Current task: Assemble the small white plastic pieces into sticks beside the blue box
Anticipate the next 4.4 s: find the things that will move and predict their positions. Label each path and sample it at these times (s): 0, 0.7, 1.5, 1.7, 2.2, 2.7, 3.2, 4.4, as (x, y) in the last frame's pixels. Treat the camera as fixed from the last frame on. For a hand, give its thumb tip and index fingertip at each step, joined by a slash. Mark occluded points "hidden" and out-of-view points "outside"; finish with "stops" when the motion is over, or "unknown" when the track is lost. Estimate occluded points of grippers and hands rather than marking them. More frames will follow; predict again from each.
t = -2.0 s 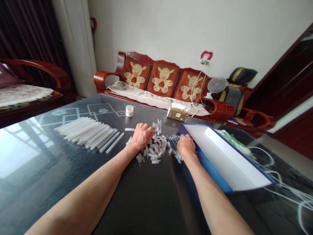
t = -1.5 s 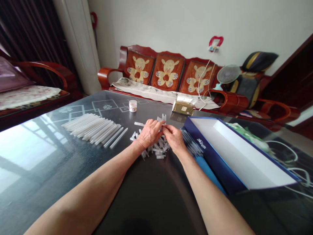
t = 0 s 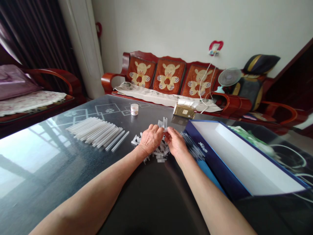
white plastic tube: (157, 132) (160, 132) (159, 132) (159, 132) (153, 129) (151, 129) (131, 127) hidden
left hand: (164, 133)/(161, 132) (167, 130)/(164, 137) (164, 133)/(162, 135) (166, 133)/(163, 135) (160, 126)/(159, 132) (158, 125)/(159, 128) (134, 126)/(134, 128) (155, 127)/(156, 126)
right hand: (167, 128)/(169, 129) (171, 126)/(171, 124) (170, 126)/(172, 129) (171, 126)/(173, 128) (174, 129)/(174, 126) (168, 134)/(165, 132) (167, 134)/(164, 133) (167, 134)/(163, 134)

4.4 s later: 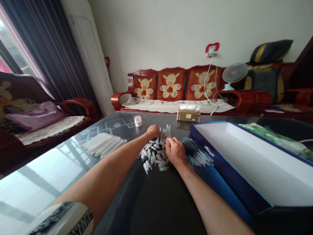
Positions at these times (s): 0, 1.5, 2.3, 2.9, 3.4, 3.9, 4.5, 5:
white plastic tube: (159, 131) (152, 140) (150, 140) (150, 140) (150, 140) (150, 140) (148, 139) (145, 141)
left hand: (158, 135)/(159, 135) (163, 140)/(163, 139) stops
right hand: (168, 141)/(165, 141) (167, 134)/(167, 138) (165, 137)/(166, 138) (166, 138)/(166, 141) (166, 136)/(167, 142) (166, 137)/(167, 141) (168, 142)/(168, 145) (174, 134)/(174, 136)

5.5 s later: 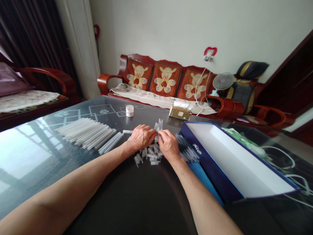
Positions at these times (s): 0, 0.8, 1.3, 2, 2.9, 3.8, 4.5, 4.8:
white plastic tube: (136, 133) (141, 125) (146, 121) (153, 131) (153, 133) (155, 133) (144, 129) (145, 128)
left hand: (157, 134)/(154, 134) (141, 112)/(142, 110) (146, 116)/(146, 115) (160, 132)/(156, 134) (161, 131)/(159, 137) (160, 132)/(158, 135) (150, 128)/(149, 131) (148, 126)/(148, 127)
right hand: (160, 135)/(156, 133) (178, 137)/(178, 135) (163, 129)/(163, 132) (165, 127)/(166, 128) (165, 129)/(165, 126) (168, 125)/(169, 128) (164, 135)/(161, 136) (160, 138)/(158, 138)

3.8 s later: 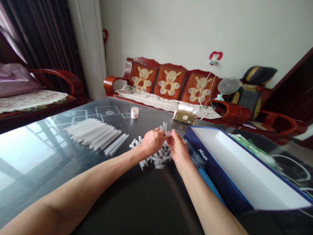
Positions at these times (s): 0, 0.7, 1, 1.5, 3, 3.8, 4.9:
white plastic tube: (160, 136) (150, 132) (150, 130) (116, 132) hidden hidden hidden
white plastic tube: hidden hidden hidden hidden (159, 118) (156, 133) (150, 135)
left hand: (166, 136)/(163, 138) (155, 131)/(154, 134) (153, 129)/(153, 130) (120, 132)/(118, 134) (157, 122)/(156, 123) (156, 134)/(160, 131) (164, 137)/(160, 138)
right hand: (174, 129)/(175, 131) (169, 139)/(167, 139) (165, 142)/(163, 142) (167, 141)/(164, 142) (169, 140)/(166, 141) (173, 131)/(171, 134) (166, 136)/(166, 132)

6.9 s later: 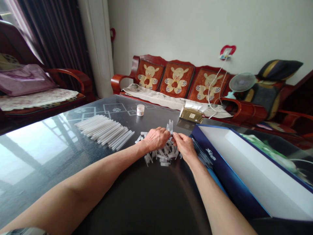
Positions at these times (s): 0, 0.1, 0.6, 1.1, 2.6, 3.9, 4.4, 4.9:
white plastic tube: (156, 134) (155, 134) (155, 134) (153, 133) (148, 129) (156, 120) (162, 130) (168, 130)
left hand: (170, 136)/(166, 137) (170, 136)/(166, 137) (170, 136)/(166, 137) (168, 135)/(168, 134) (169, 135)/(166, 134) (155, 105)/(154, 104) (167, 128)/(163, 131) (170, 130)/(170, 130)
right hand: (174, 132)/(172, 138) (173, 133)/(171, 135) (173, 132)/(172, 137) (174, 139)/(172, 138) (172, 136)/(168, 134) (176, 128)/(171, 130) (174, 131)/(176, 130) (179, 126)/(177, 129)

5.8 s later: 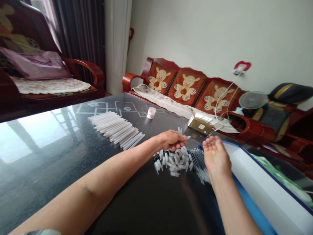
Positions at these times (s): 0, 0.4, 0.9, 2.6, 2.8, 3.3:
white plastic tube: (180, 139) (165, 123) (136, 126) hidden hidden hidden
white plastic tube: hidden hidden hidden (177, 130) (175, 134) (173, 138)
left hand: (187, 136)/(185, 142) (170, 122)/(167, 126) (142, 124)/(140, 126) (179, 136)/(176, 134) (173, 136)/(173, 134) (176, 140)/(174, 138)
right hand: (214, 137)/(212, 136) (180, 148)/(178, 146) (181, 148)/(179, 147) (191, 146)/(185, 146) (198, 144)/(193, 139) (192, 141)/(188, 142)

